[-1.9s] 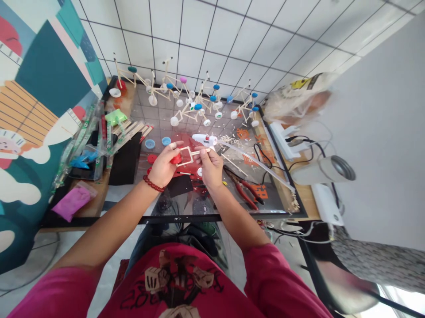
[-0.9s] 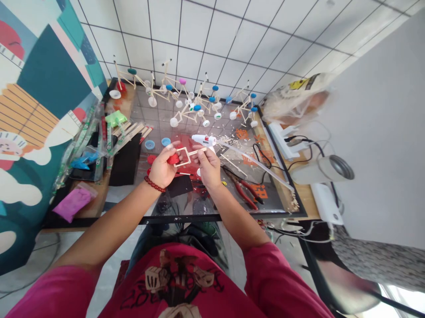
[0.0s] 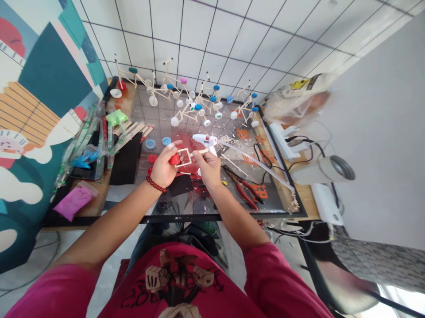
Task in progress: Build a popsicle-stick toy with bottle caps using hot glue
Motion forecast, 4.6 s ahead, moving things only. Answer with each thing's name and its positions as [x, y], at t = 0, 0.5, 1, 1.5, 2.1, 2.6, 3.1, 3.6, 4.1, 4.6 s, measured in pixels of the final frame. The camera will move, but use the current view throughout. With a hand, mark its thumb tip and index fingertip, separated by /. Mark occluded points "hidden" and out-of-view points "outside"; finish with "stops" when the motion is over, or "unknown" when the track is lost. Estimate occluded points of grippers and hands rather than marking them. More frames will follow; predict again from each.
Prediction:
left hand: [179, 147]/[180, 140] [177, 145]/[181, 145] [170, 140]/[182, 147] [172, 141]/[184, 152] [175, 141]/[185, 151] [167, 137]/[184, 150] [170, 139]/[185, 152] stops

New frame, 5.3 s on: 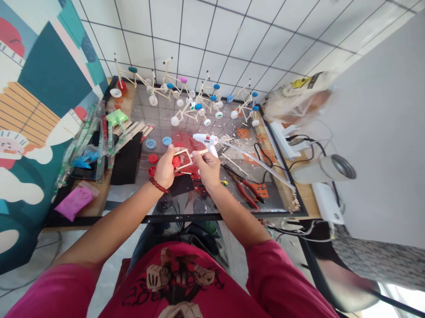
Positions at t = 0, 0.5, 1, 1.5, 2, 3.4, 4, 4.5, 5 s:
left hand: [171, 140]/[186, 152] [171, 140]/[185, 152] [171, 141]/[186, 152] [169, 139]/[184, 151] [167, 137]/[181, 147] [173, 141]/[186, 150] [187, 160]/[185, 139] [188, 160]/[184, 137] [183, 162]/[188, 147]
right hand: [194, 153]/[192, 160] [193, 152]/[192, 159] [193, 152]/[192, 159] [196, 152]/[190, 154] [195, 153]/[190, 153] [199, 149]/[195, 154] [202, 148]/[201, 148] [198, 152]/[196, 153] [199, 151]/[196, 151]

